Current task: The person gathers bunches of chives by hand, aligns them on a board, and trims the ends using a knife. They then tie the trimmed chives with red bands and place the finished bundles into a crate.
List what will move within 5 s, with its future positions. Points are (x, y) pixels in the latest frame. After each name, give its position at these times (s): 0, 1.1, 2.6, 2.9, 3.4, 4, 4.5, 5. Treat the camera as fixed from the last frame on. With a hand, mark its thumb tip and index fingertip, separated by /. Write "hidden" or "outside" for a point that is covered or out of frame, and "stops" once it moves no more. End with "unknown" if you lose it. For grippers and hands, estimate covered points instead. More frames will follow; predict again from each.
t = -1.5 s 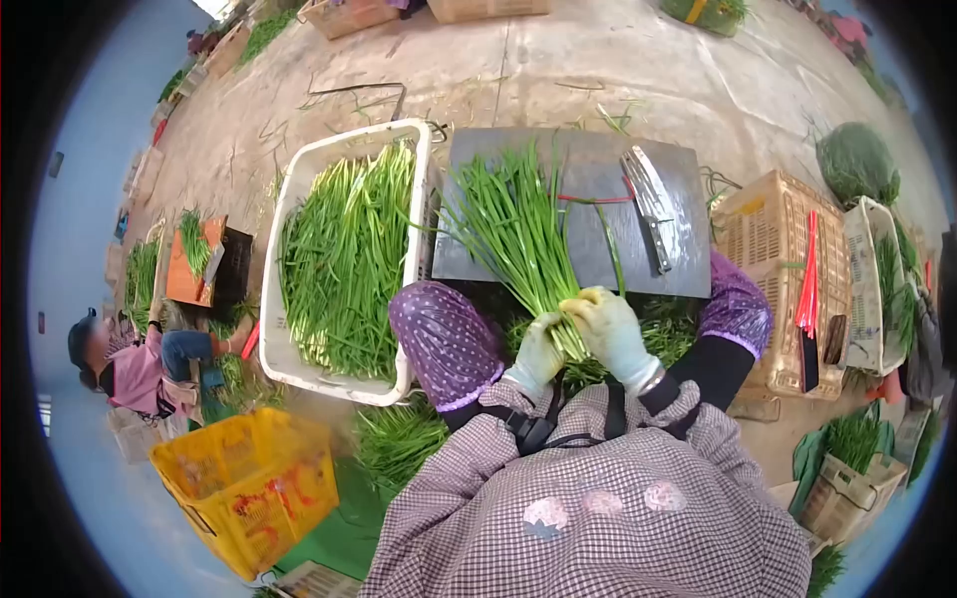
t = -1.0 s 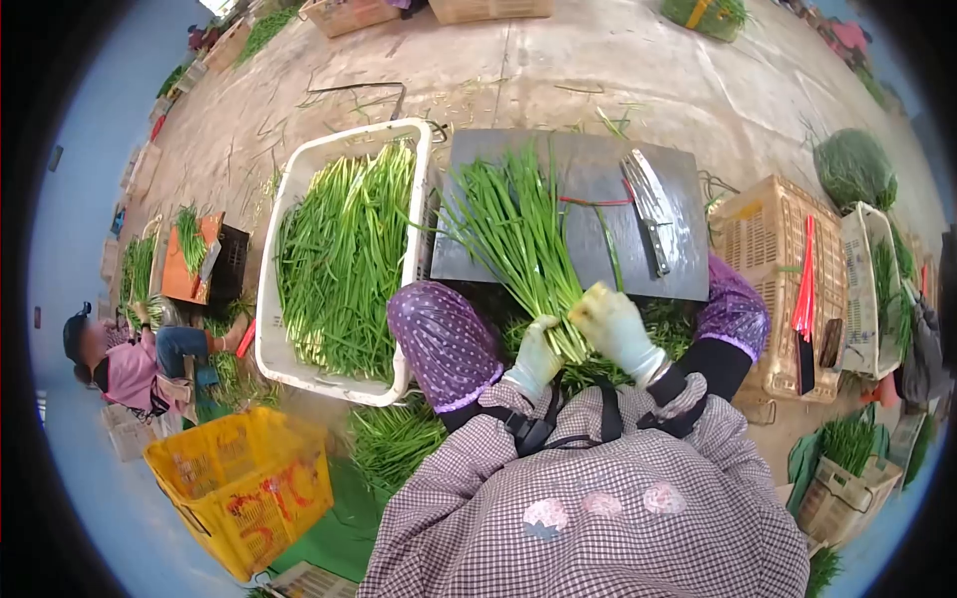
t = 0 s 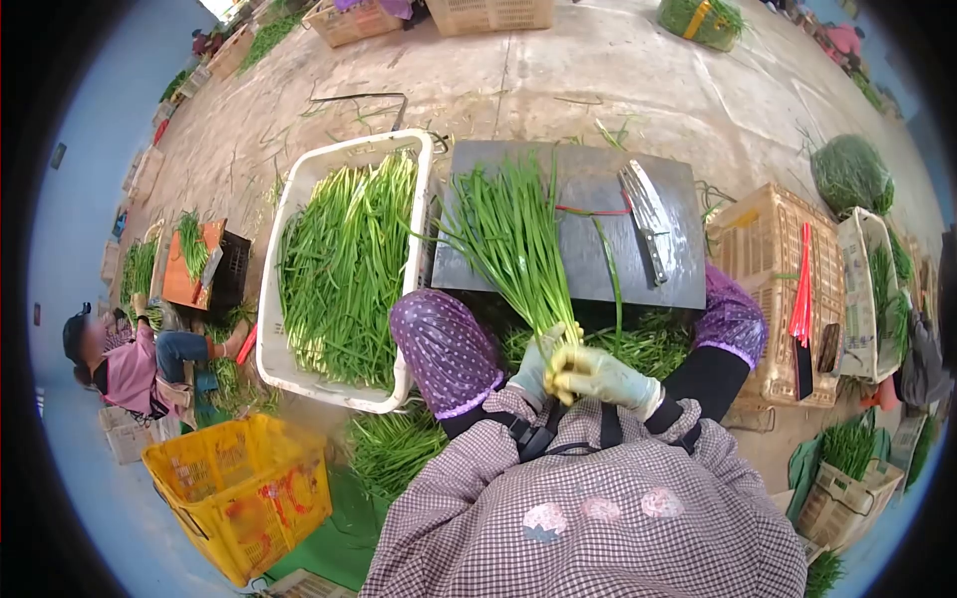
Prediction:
bunch of green chives: (523, 257) (513, 246) (572, 222) (476, 219) (478, 199) (532, 73) (511, 201) (502, 201)
red band: (591, 211) (591, 211) (591, 211) (591, 211) (591, 211) (560, 184) (583, 188) (577, 244)
left hand: (559, 327)/(571, 326) (543, 315)/(560, 307) (600, 267)/(594, 241) (534, 236)/(533, 210) (549, 230)/(550, 209) (556, 215)/(555, 215) (580, 246)/(576, 244) (355, 377)/(355, 368)
right hand: (558, 380)/(554, 379) (632, 372)/(642, 365) (580, 154)/(578, 114) (645, 233)/(645, 226) (573, 282)/(578, 228) (617, 165)/(609, 138) (601, 219)/(596, 191) (566, 198)/(574, 189)

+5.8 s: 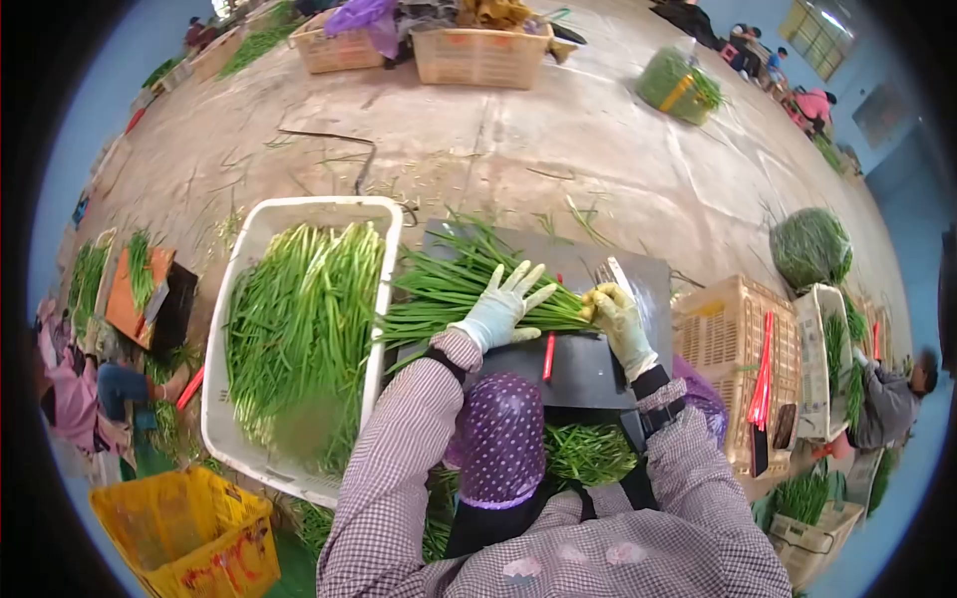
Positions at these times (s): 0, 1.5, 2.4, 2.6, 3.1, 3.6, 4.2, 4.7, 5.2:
bunch of green chives: (486, 296) (501, 295) (482, 294) (477, 290) (469, 294) (481, 293) (485, 293) (483, 289) (503, 286)
left hand: (535, 330)/(550, 285) (538, 326)/(540, 278) (533, 348)/(533, 312) (533, 346)/(533, 308) (538, 337)/(531, 294) (531, 332)/(540, 291) (443, 298)/(446, 288) (487, 316)/(484, 311) (523, 306)/(518, 301)
right hand: (601, 297)/(597, 299) (601, 442)/(598, 432) (494, 278)/(501, 274) (487, 273)/(494, 268) (494, 266)/(500, 267) (561, 214)/(555, 208) (560, 289)/(564, 279) (560, 290)/(564, 280) (541, 323)/(542, 306)

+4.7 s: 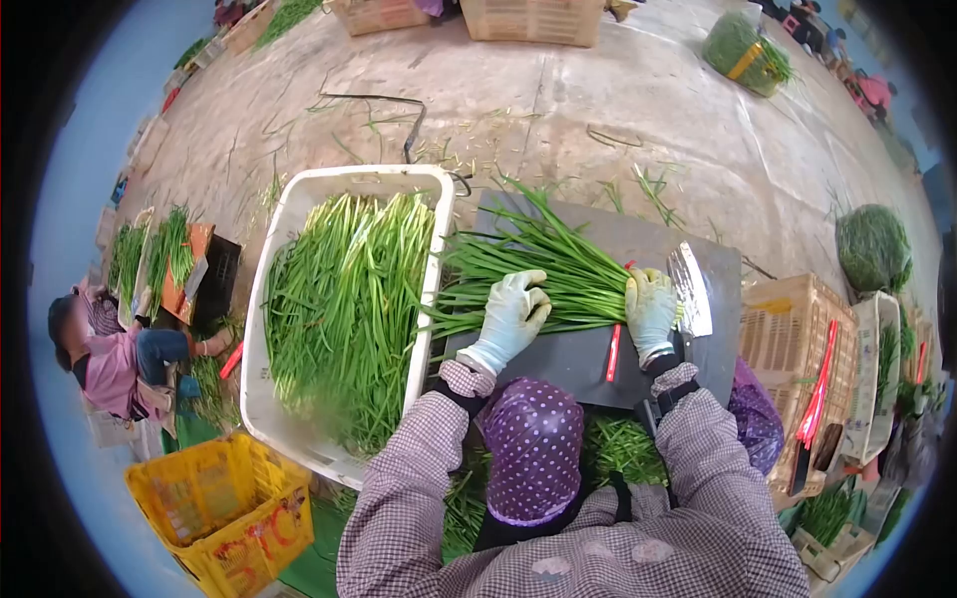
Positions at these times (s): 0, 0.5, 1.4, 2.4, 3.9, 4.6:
left hand: (545, 309)/(542, 304) (587, 308)/(581, 302) (611, 332)/(625, 279) (605, 332)/(618, 287) (613, 334)/(617, 264) (612, 327)/(616, 276)
right hand: (628, 283)/(632, 270) (604, 320)/(607, 301) (684, 432)/(678, 414) (635, 229)/(625, 219) (693, 321)/(696, 317) (748, 322)/(751, 322)

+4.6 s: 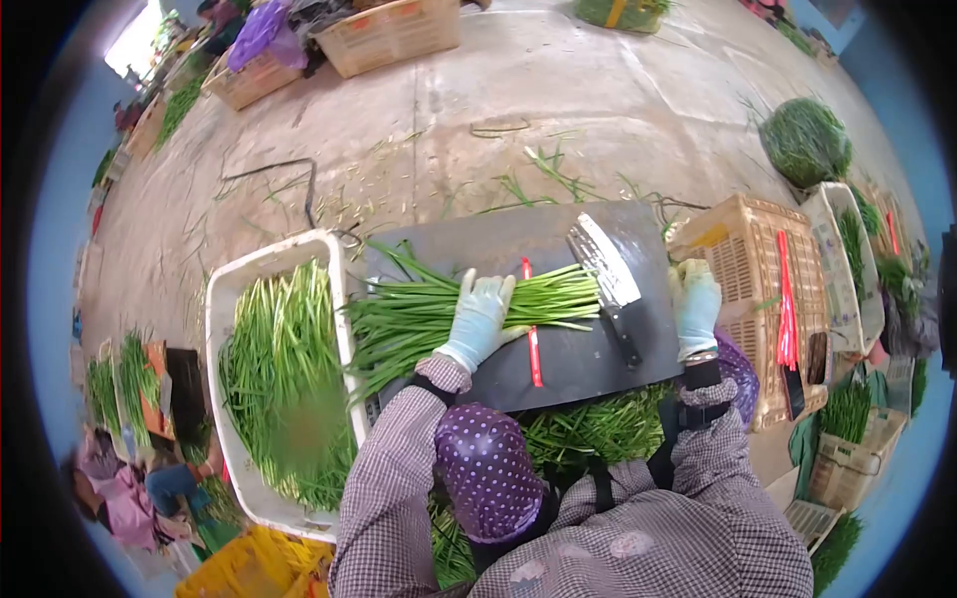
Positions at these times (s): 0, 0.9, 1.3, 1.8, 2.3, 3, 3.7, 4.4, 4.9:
bunch of green chives: (464, 308) (427, 309) (460, 297) stops
bunch of green chives: hidden hidden (409, 551) (414, 557) (409, 588) outside (719, 458) (667, 523) (508, 537)
left hand: (525, 328)/(510, 278) outside/(371, 595) (421, 537)/(448, 518) (441, 543)/(448, 532) (441, 585)/(439, 569) outside (583, 518)/(592, 502) (662, 536)/(654, 490) (421, 527)/(451, 532)
right hand: (671, 274)/(675, 272) (419, 420)/(413, 408) (416, 578)/(413, 566) (415, 558)/(415, 548) (419, 581)/(411, 571) outside (790, 444)/(773, 405) (638, 561)/(665, 548) (587, 491)/(541, 504)

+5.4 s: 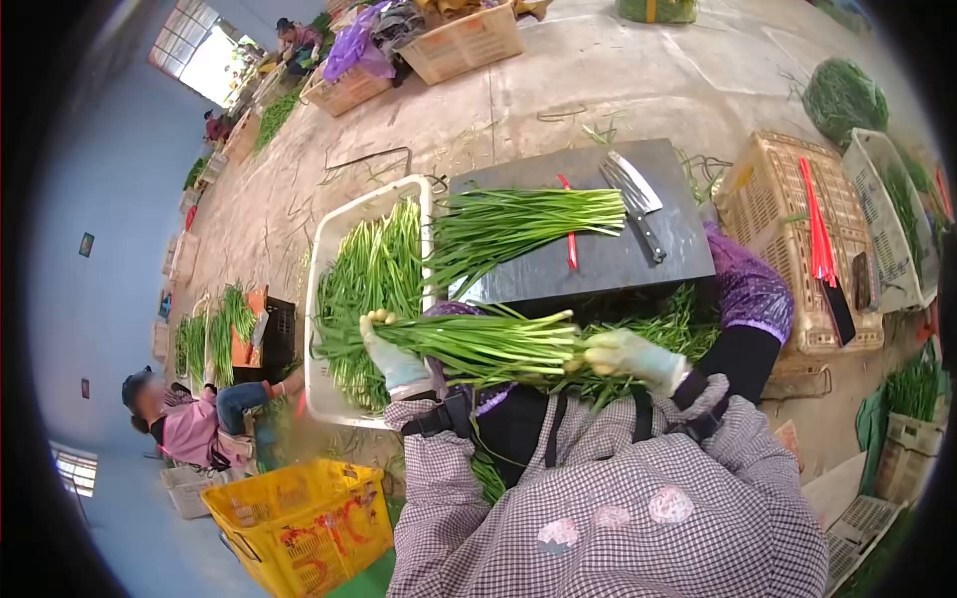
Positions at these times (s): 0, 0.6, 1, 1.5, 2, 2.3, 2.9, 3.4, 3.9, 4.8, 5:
bunch of green chives: (467, 345) (462, 341) (450, 370) (453, 380) (441, 386) (446, 375) (448, 375) (435, 384) (436, 359) (455, 344) (453, 342)
left hand: (361, 317)/(370, 316) (355, 335)/(371, 344) (350, 346)/(362, 363) (353, 342)/(363, 357) (339, 378)/(353, 386) (346, 360)/(358, 374) (345, 359)/(358, 371) (347, 384)/(359, 395) (364, 376)/(373, 368) (400, 362)/(393, 355) (395, 364)/(382, 354)
right hand: (586, 356)/(574, 349) (540, 345)/(534, 329) (604, 313)/(600, 321) (495, 334)/(491, 317) (575, 386)/(568, 357) (539, 354)/(529, 367) (544, 349)/(555, 345) (609, 370)/(616, 356) (542, 326)/(534, 330) (511, 303)/(502, 293) (506, 308)/(501, 312)

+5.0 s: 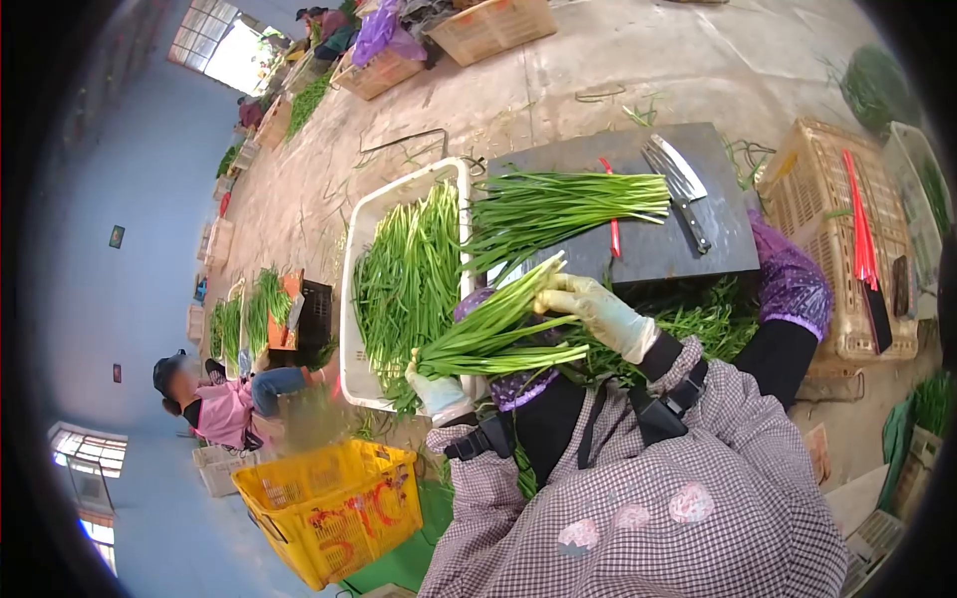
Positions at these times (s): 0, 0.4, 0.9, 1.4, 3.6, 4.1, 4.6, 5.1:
bunch of green chives: (490, 332) (486, 337) (489, 343) (486, 351) (489, 324) (486, 324) (488, 317) (490, 315)
left hand: (431, 352)/(418, 341) (454, 359)/(419, 352) (426, 353)/(414, 344) (422, 344)/(407, 335) (454, 358)/(437, 345) (468, 366)/(452, 346) (467, 366)/(452, 351) (468, 361)/(461, 345)
right hand: (547, 301)/(542, 304) (653, 262)/(650, 257) (567, 288)/(569, 290) (565, 325)/(570, 308) (544, 345)/(543, 342) (677, 293)/(668, 298) (569, 346)/(563, 299) (579, 307)/(580, 300)

